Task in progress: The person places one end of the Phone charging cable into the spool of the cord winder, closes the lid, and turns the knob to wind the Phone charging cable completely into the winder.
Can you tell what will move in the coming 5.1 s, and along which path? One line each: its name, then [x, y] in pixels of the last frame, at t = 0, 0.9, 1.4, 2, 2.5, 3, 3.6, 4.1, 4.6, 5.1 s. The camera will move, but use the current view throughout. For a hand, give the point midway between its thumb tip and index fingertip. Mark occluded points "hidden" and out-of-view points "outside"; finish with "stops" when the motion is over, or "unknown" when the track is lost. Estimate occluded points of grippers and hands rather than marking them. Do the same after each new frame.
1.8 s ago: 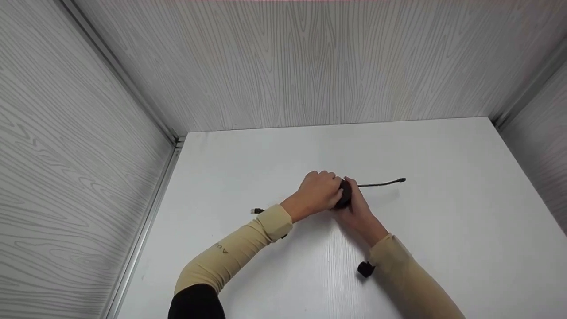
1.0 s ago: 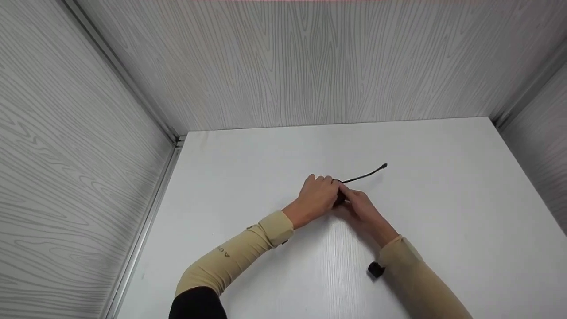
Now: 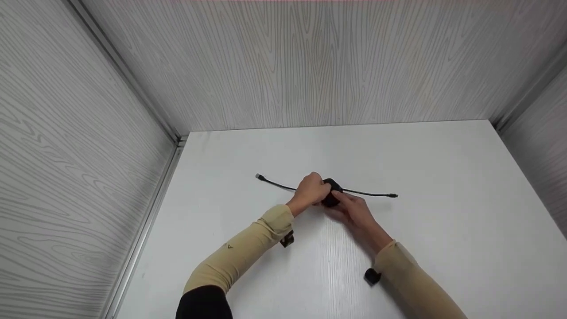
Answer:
black round cord winder: [330, 192] [329, 196] [330, 196] [327, 197] [324, 199] [327, 201] [327, 203] [325, 203] [329, 201] [331, 201]
black phone charging cable: [344, 190] [342, 191] [340, 194] [338, 192] [336, 193] [341, 193] [313, 211] [311, 210] [343, 193] [342, 193]

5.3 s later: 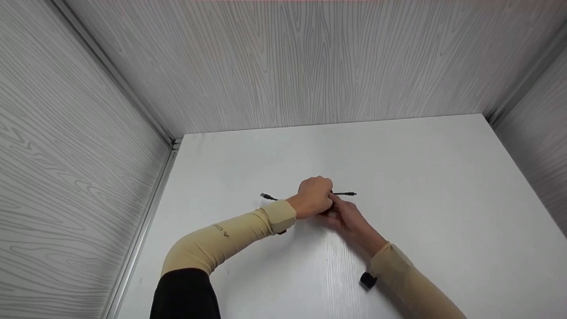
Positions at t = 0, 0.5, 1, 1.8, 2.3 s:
black phone charging cable: [337, 194] [338, 194] [313, 210] [315, 220] [314, 219]

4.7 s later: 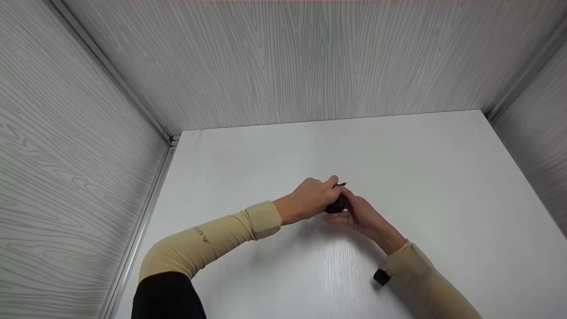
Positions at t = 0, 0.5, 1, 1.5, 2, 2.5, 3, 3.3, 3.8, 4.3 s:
black round cord winder: [336, 201] [333, 200] [336, 200] [336, 193] [338, 184] [337, 181] [341, 184] [340, 180] [337, 184] [338, 188]
black phone charging cable: [342, 184] [317, 212] [327, 217] [328, 211] [324, 195] [346, 167] [350, 169] [352, 167] [348, 171] [346, 175]
left hand: [329, 191] [329, 190] [323, 192] [324, 186] [332, 173] [335, 174] [343, 176] [335, 171] [335, 174] [335, 183]
right hand: [330, 190] [329, 188] [331, 188] [332, 183] [334, 171] [334, 171] [338, 176] [336, 171] [335, 173] [334, 179]

